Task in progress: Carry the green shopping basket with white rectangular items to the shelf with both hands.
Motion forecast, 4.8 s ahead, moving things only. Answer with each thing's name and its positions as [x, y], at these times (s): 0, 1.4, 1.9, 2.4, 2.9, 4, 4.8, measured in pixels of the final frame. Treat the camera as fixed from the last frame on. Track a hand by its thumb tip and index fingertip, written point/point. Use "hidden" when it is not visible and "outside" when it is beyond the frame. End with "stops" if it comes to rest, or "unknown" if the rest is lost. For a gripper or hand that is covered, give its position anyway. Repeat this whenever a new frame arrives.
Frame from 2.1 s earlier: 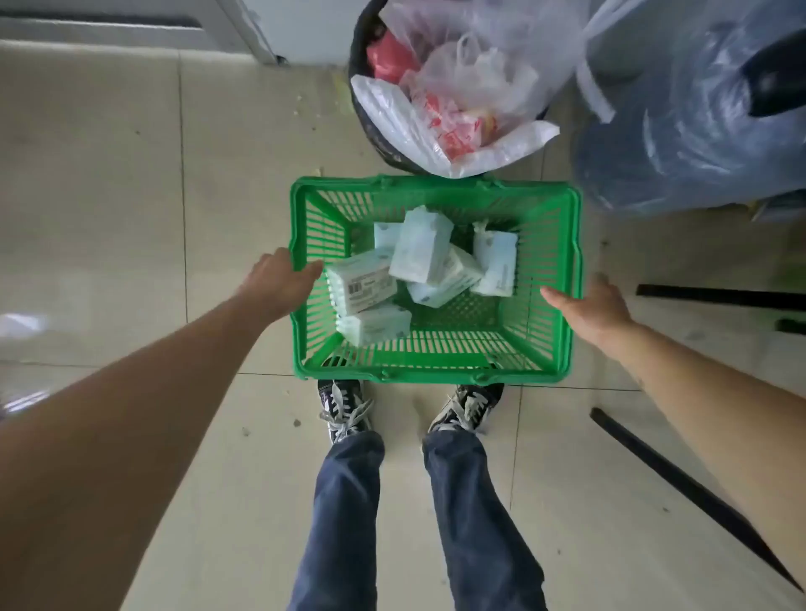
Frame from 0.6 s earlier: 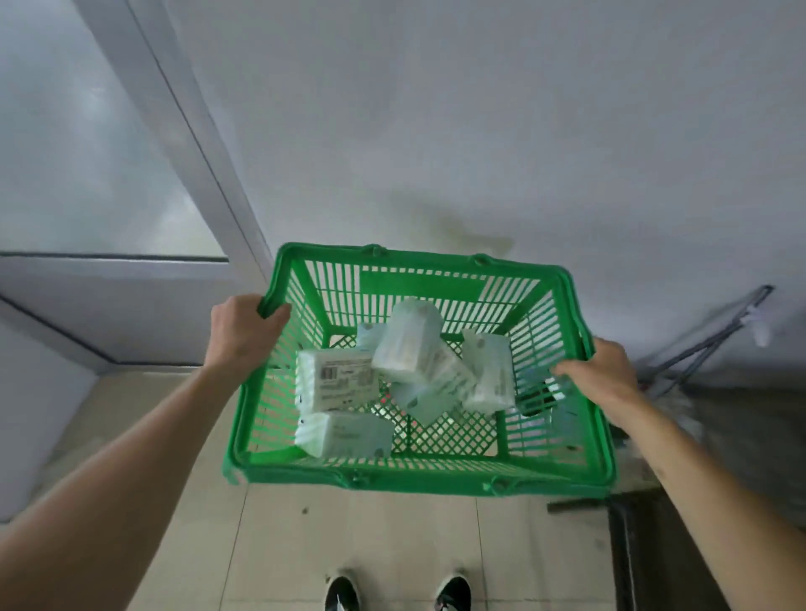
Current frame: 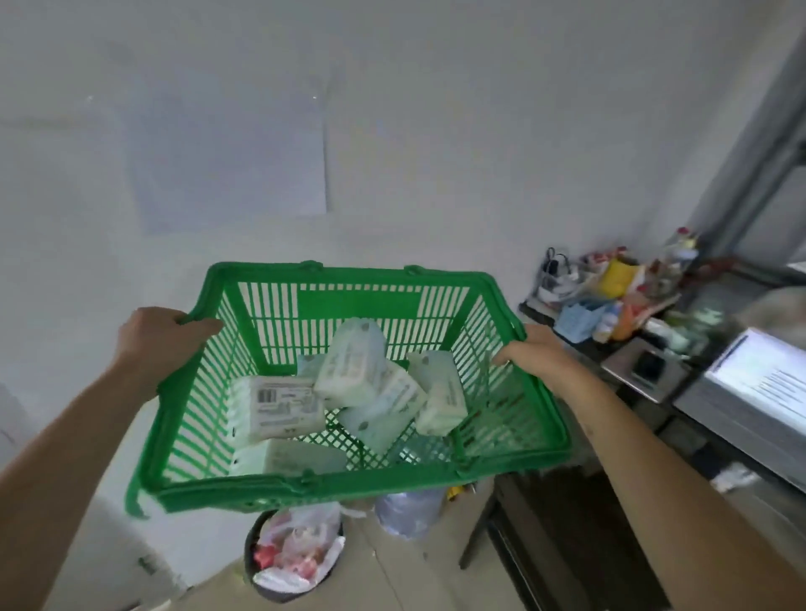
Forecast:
white tissue pack with barcode: [277, 408] outside hidden hidden hidden hidden hidden
white and pale blue tissue pack: [290, 459] outside outside hidden hidden hidden hidden
left hand: [222, 322]/[194, 354] outside unknown

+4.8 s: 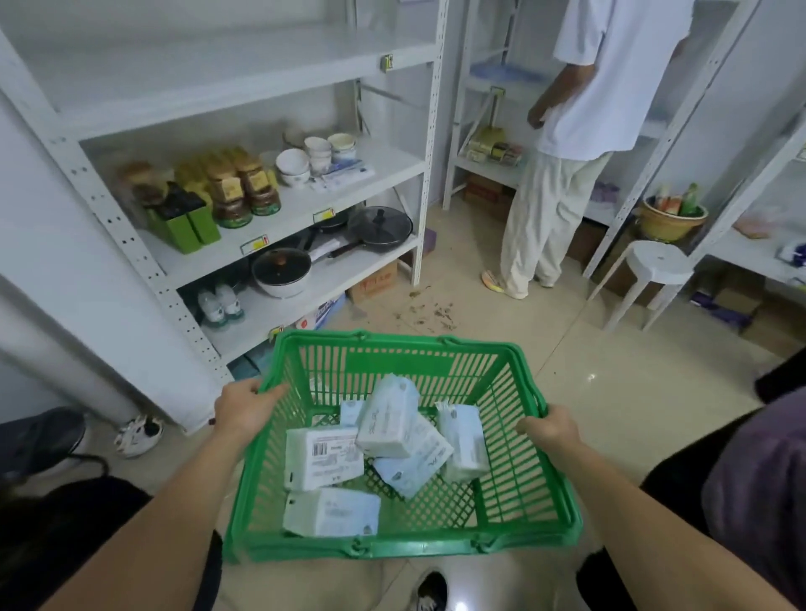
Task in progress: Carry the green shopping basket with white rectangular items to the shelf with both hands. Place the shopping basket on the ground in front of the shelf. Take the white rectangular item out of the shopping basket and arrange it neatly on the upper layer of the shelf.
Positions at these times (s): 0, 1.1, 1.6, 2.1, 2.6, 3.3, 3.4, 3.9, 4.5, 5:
green shopping basket: [402, 447] [415, 310] [401, 289] [387, 292] [392, 330] [381, 357] stops
white tissue pack with barcode: [324, 457] [371, 286] [367, 272] [354, 276] [364, 320] [359, 349] [358, 349] [359, 347] [357, 352] [348, 322]
white and pale blue tissue pack: [388, 416] [403, 268] [383, 249] [367, 256] [371, 302] [366, 332] [365, 332] [364, 329] [365, 329] [360, 297]
white and pale blue tissue pack: [332, 513] [383, 309] [387, 286] [374, 287] [382, 329] [374, 357] stops
white and pale blue tissue pack: [416, 459] [424, 267] [407, 239] [385, 244] [385, 292] [379, 324] [379, 324] [374, 319] stops
white tissue pack with torn wrapper: [462, 440] [451, 278] [422, 245] [399, 251] [395, 292] [388, 321] stops
white and pale blue tissue pack: [353, 412] [383, 255] [367, 241] [351, 250] [359, 297] [356, 329] [355, 328] [355, 320] stops
left hand: [288, 384]/[280, 400] [336, 270]/[333, 267] [333, 268]/[328, 270] [322, 275]/[321, 274] [338, 322]/[338, 323] [338, 355]/[332, 358] [337, 357]/[329, 360] [360, 349]/[348, 348] [359, 359]/[346, 357] [355, 325]/[340, 332]
right hand: [517, 429]/[526, 423] [479, 264]/[485, 262] [445, 231]/[449, 228] [420, 237]/[423, 234] [414, 281]/[418, 280] [405, 312]/[408, 312] [405, 312]/[408, 313] [376, 327]/[377, 324] [369, 335]/[366, 327] [364, 305]/[360, 299]

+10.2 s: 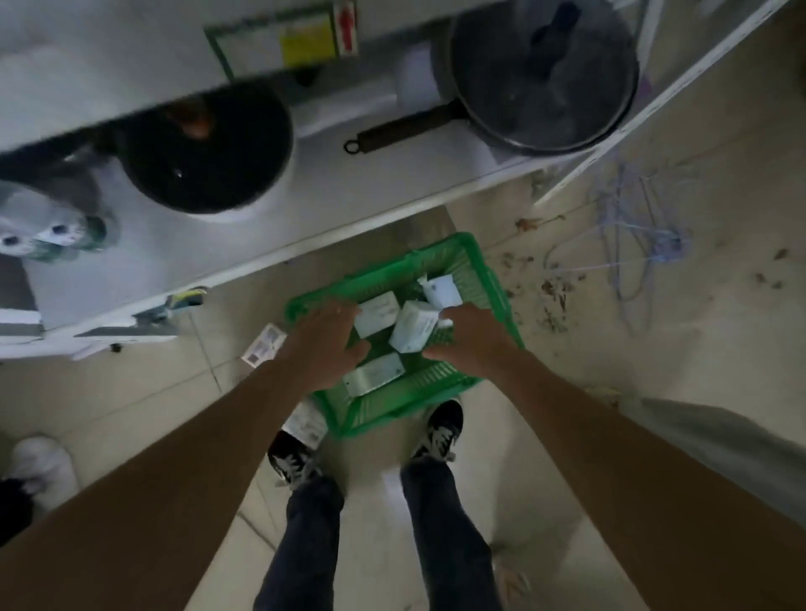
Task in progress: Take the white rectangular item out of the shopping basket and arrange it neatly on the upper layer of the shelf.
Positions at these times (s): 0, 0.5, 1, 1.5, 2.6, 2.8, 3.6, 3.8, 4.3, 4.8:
white and pale blue tissue pack: [374, 374] [374, 374] [375, 375] [382, 376] [365, 351] [354, 334] hidden hidden hidden hidden
white and pale blue tissue pack: [413, 326] [413, 326] [411, 325] [408, 324] [412, 297] [412, 267] hidden hidden hidden hidden
left hand: [366, 343]/[354, 308] [377, 366]/[362, 351] [382, 372]/[369, 375] [390, 371]/[376, 377] [379, 369]/[365, 360] [374, 357]/[355, 344] unknown
right hand: [420, 352]/[440, 311] [410, 367]/[422, 354] [413, 339]/[424, 330] [406, 324]/[411, 321] [393, 325]/[431, 277] [391, 302]/[427, 240] unknown

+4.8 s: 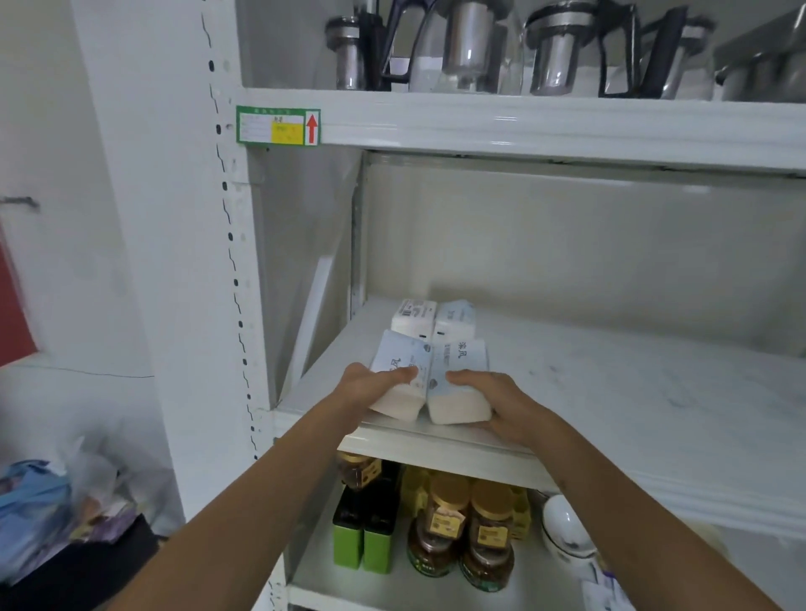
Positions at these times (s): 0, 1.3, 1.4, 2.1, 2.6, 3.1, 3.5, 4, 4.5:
white and pale blue tissue pack: [401, 373] [406, 346] [406, 346] [406, 346] hidden hidden hidden hidden hidden
white and pale blue tissue pack: [458, 379] [454, 350] [454, 350] [454, 350] hidden hidden hidden hidden hidden
left hand: [422, 367]/[396, 376] [387, 373]/[370, 342] [396, 379]/[378, 344] outside outside outside outside outside outside
right hand: [443, 379]/[445, 372] [455, 366]/[487, 346] [466, 381]/[491, 357] outside outside outside outside outside outside

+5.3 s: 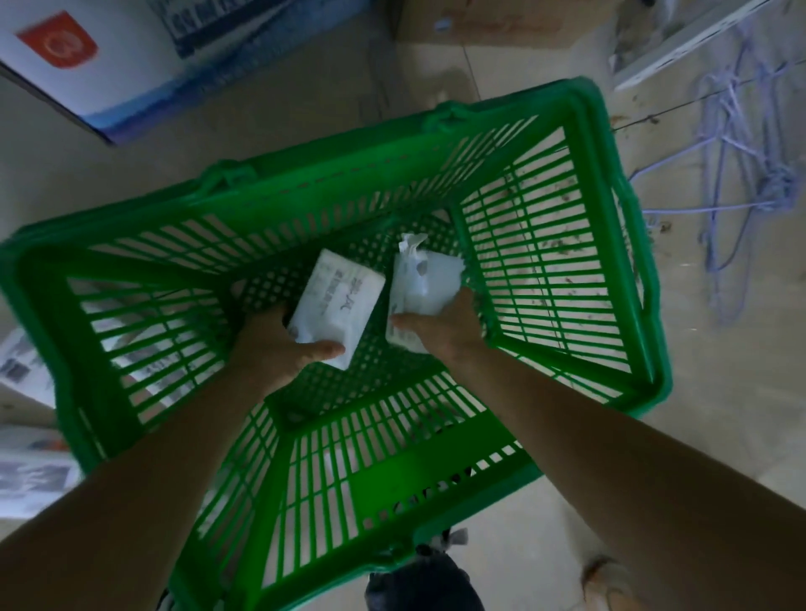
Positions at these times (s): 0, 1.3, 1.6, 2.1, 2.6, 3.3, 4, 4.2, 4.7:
white tissue pack with torn wrapper: [423, 294] [398, 347] [393, 359] hidden hidden hidden hidden hidden hidden
white and pale blue tissue pack: [336, 307] [309, 357] [250, 397] hidden hidden hidden hidden hidden hidden
left hand: [340, 353]/[314, 324] [332, 408]/[312, 382] [289, 490]/[271, 434] unknown
right hand: [389, 319]/[439, 294] [378, 396]/[387, 364] [379, 429]/[372, 400] unknown

